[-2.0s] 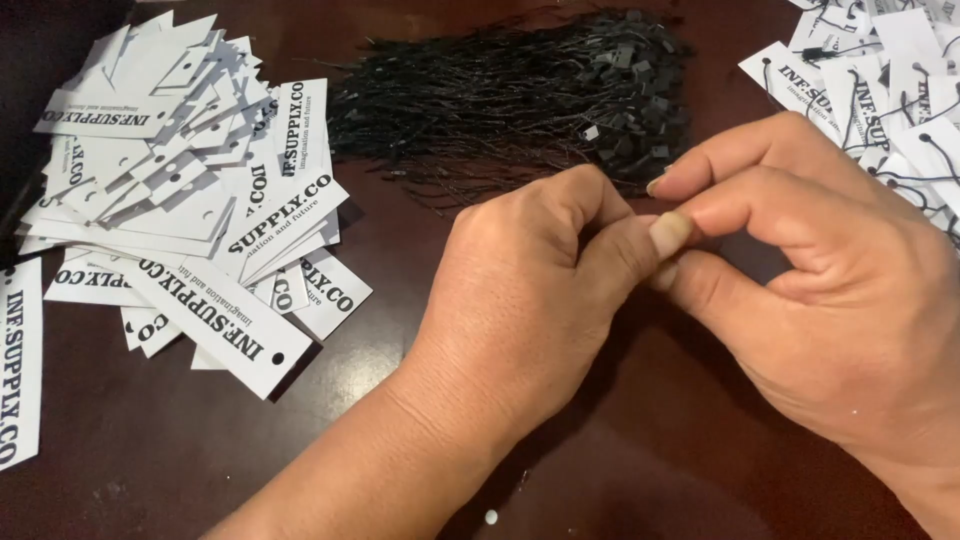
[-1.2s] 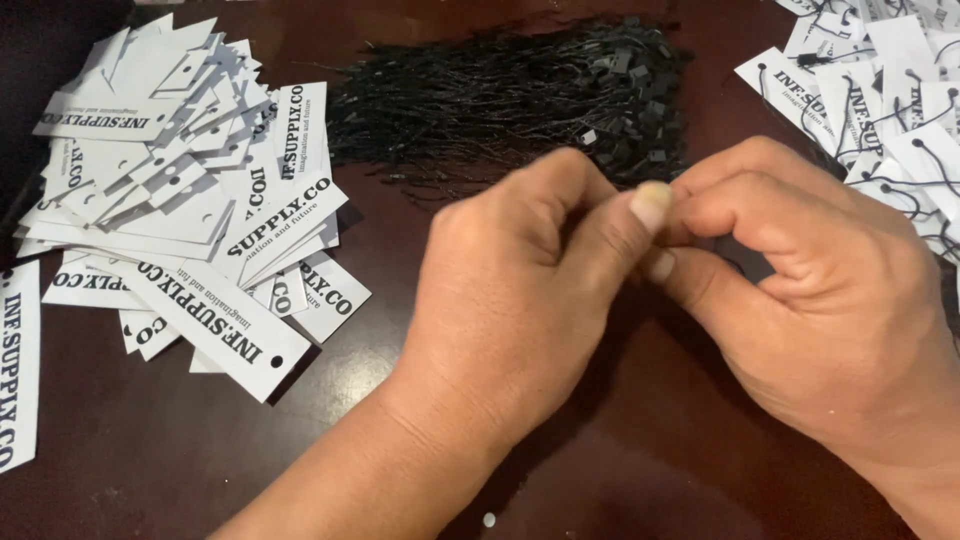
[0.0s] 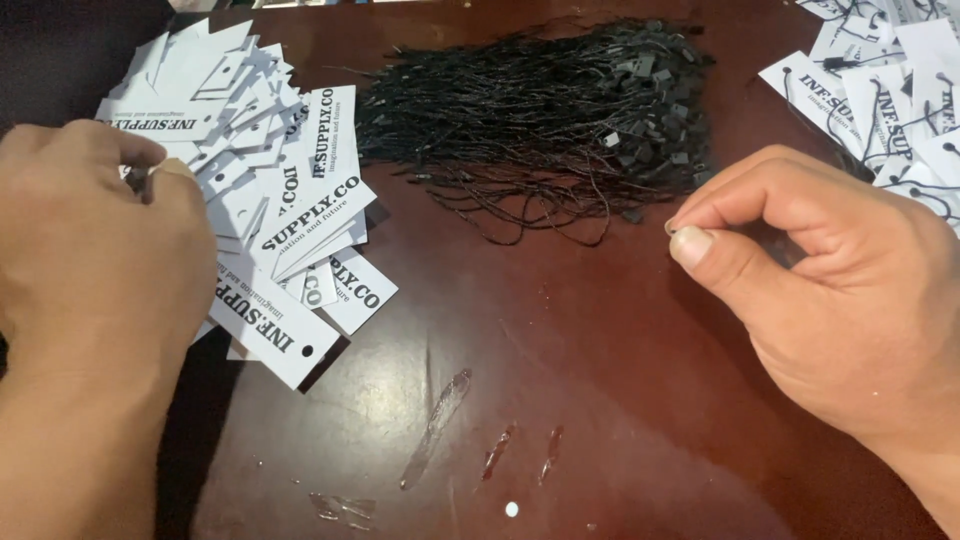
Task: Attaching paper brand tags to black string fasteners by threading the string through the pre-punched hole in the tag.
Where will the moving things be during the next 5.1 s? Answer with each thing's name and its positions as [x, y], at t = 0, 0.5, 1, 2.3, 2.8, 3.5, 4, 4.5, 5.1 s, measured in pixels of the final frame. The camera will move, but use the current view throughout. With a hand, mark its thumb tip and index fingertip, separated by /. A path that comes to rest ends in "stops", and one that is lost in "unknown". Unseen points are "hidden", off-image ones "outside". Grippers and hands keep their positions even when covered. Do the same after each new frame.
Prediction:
white paper brand tag: hidden hidden [182, 172] [196, 121] [281, 121] [587, 258] [636, 234] [640, 214] [703, 325]
left hand: [161, 169]/[155, 162] [191, 184]/[182, 150] [205, 171]/[172, 169] [154, 109]/[150, 107] [183, 95]/[130, 114] [514, 227]/[527, 184] [628, 179]/[600, 188] [608, 153]/[617, 163] [671, 243]/[697, 223]
right hand: [686, 230]/[692, 253] [690, 232]/[695, 254] [694, 232]/[693, 254] [684, 226]/[685, 239] [685, 224]/[687, 240] [675, 271]/[675, 282] [680, 257]/[683, 270] [682, 250]/[687, 262] [700, 205]/[713, 225]

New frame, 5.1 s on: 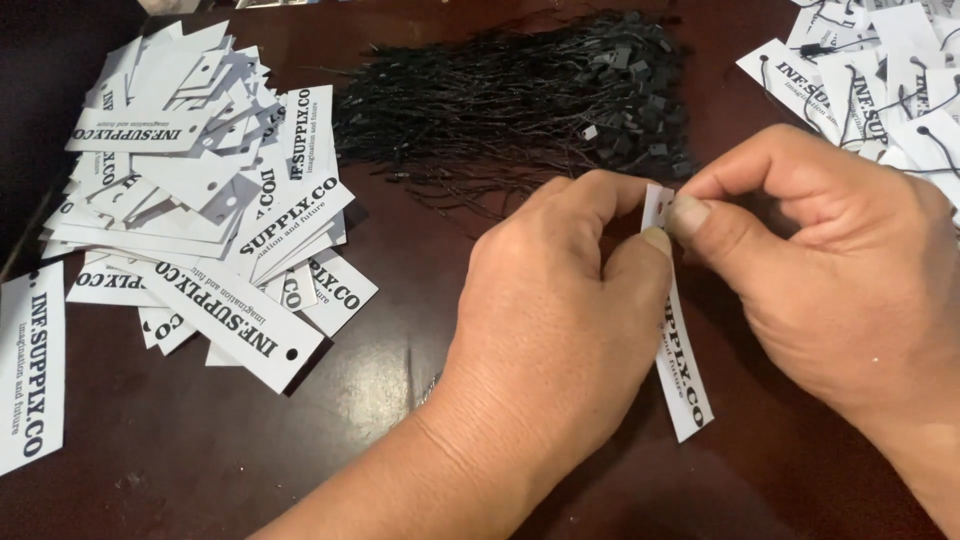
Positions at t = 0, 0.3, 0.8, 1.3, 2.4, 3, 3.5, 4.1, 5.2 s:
white paper brand tag: [677, 315] [679, 321] [679, 332] [714, 336] [709, 347] [674, 346] [737, 331] [714, 341] [717, 320]
left hand: [641, 234]/[670, 214] [665, 237]/[671, 206] [668, 237]/[677, 227] [639, 239]/[651, 243] [683, 239]/[656, 244] [635, 231]/[652, 244] [649, 239]/[646, 258] [648, 247]/[658, 249] [621, 225]/[613, 250]
right hand: [674, 196]/[688, 215] [679, 210]/[682, 216] [671, 218]/[680, 223] [659, 221]/[659, 220] [664, 229]/[668, 226] [653, 222]/[668, 237] [660, 219]/[652, 231] [660, 219]/[667, 223] [703, 279]/[635, 231]

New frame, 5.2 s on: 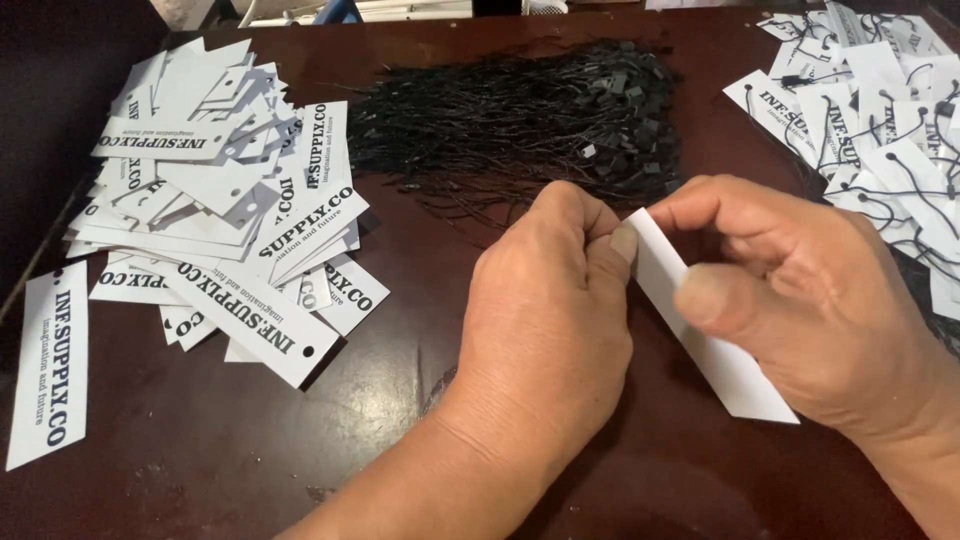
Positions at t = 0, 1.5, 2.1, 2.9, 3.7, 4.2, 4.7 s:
white paper brand tag: [705, 322] [759, 156] [846, 154] hidden outside outside outside
black string fastener: hidden [787, 101] [768, 142] outside [932, 152] outside hidden
left hand: [618, 236]/[611, 259] [633, 244]/[625, 275] [648, 268]/[634, 291] [665, 293]/[649, 310] [685, 325]/[669, 331] [675, 308]/[659, 316] [593, 216]/[583, 240]
right hand: [692, 283]/[631, 242] [771, 168]/[799, 132] [752, 240]/[751, 195] [823, 203]/[865, 139] outside/[946, 165] outside unknown

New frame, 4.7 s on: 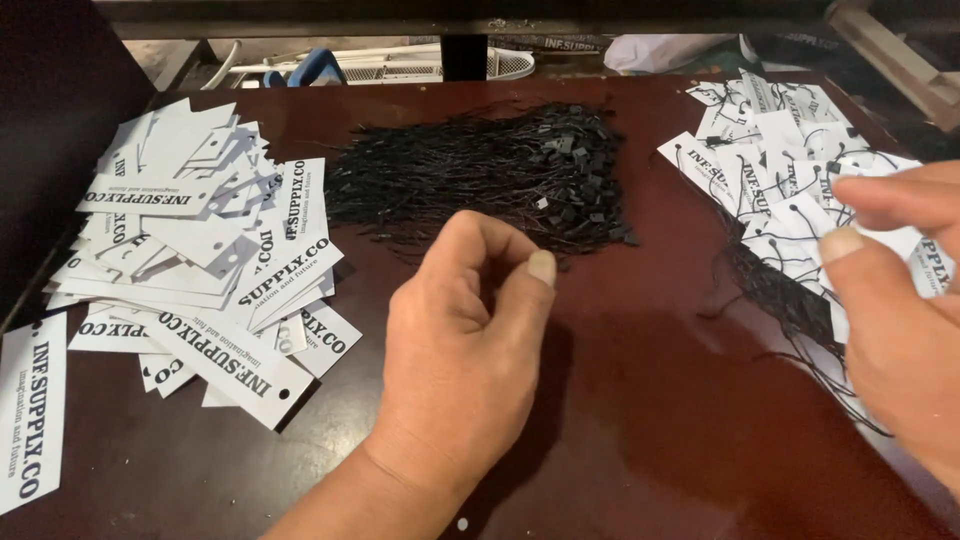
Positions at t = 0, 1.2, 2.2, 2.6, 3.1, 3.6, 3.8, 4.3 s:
left hand: [539, 267]/[532, 287] [526, 266]/[521, 282] [520, 266]/[514, 284] [515, 265]/[513, 279] [507, 257]/[505, 270] [480, 247]/[469, 233] [454, 264]/[446, 227] [449, 252]/[426, 222]

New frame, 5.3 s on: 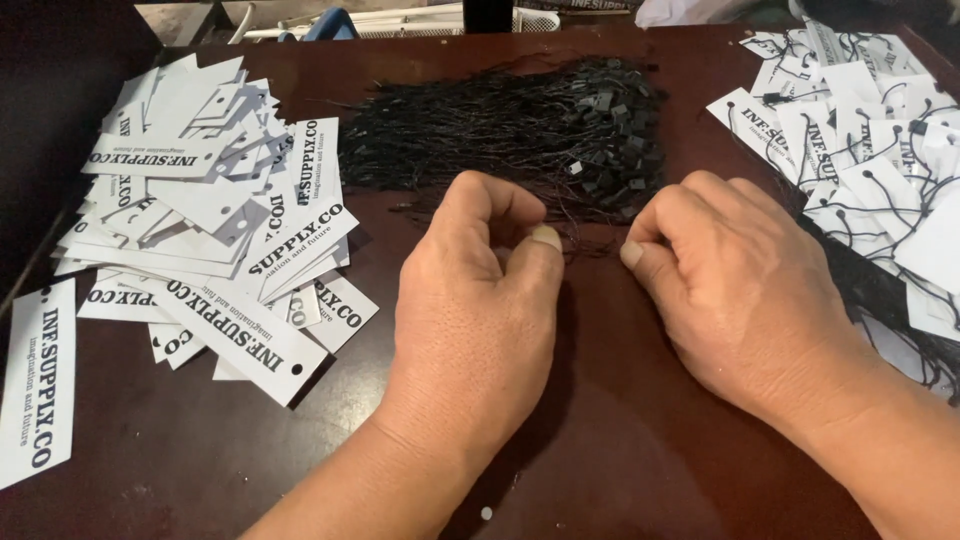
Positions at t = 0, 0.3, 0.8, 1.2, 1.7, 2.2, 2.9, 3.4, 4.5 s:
black string fastener: [600, 247] [611, 245] [612, 265] [621, 242] [632, 256] [624, 237] [621, 252] [655, 219] [732, 175]
left hand: [537, 238]/[541, 234] [548, 244]/[557, 252] [584, 285]/[587, 277] [560, 257]/[548, 267] [607, 281]/[618, 200] [580, 251]/[588, 257] [621, 283]/[612, 178] [589, 249]/[589, 244] [548, 186]/[566, 199]
right hand: [637, 246]/[654, 260] [653, 242]/[672, 252] [630, 261]/[619, 250] [666, 243]/[661, 231] [665, 261]/[666, 261] [665, 239]/[663, 223] [653, 252]/[642, 239] [711, 212]/[714, 204] [804, 156]/[801, 149]

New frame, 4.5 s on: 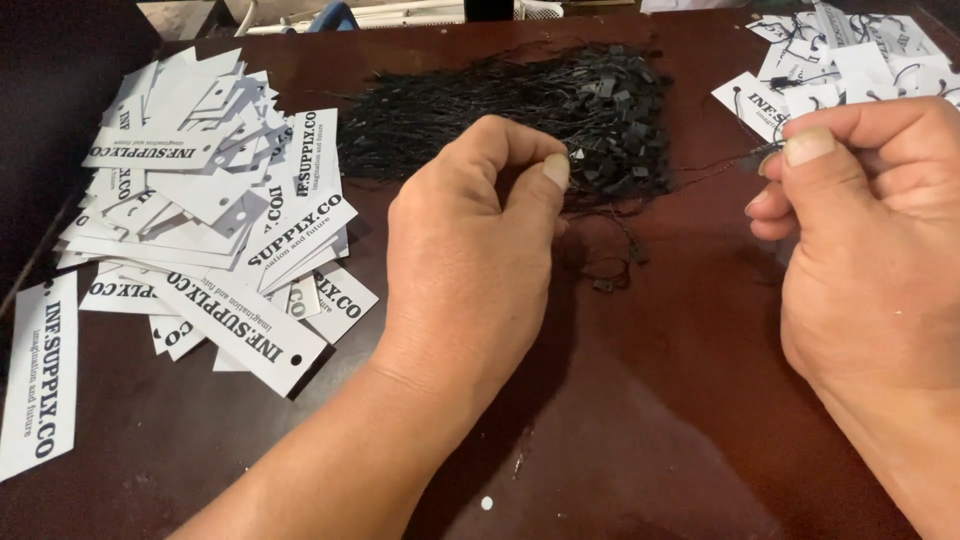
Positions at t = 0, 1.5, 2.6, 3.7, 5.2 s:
black string fastener: [735, 159] [733, 153] [668, 208] [725, 163] [701, 232]
left hand: [546, 170]/[564, 184] [487, 191]/[494, 227] [556, 237]/[564, 254] [449, 218]/[463, 163] [622, 241]/[611, 148]
right hand: [810, 137]/[807, 130] [805, 140]/[804, 124] [685, 209]/[700, 180] [769, 168]/[760, 151] [698, 204]/[705, 136]

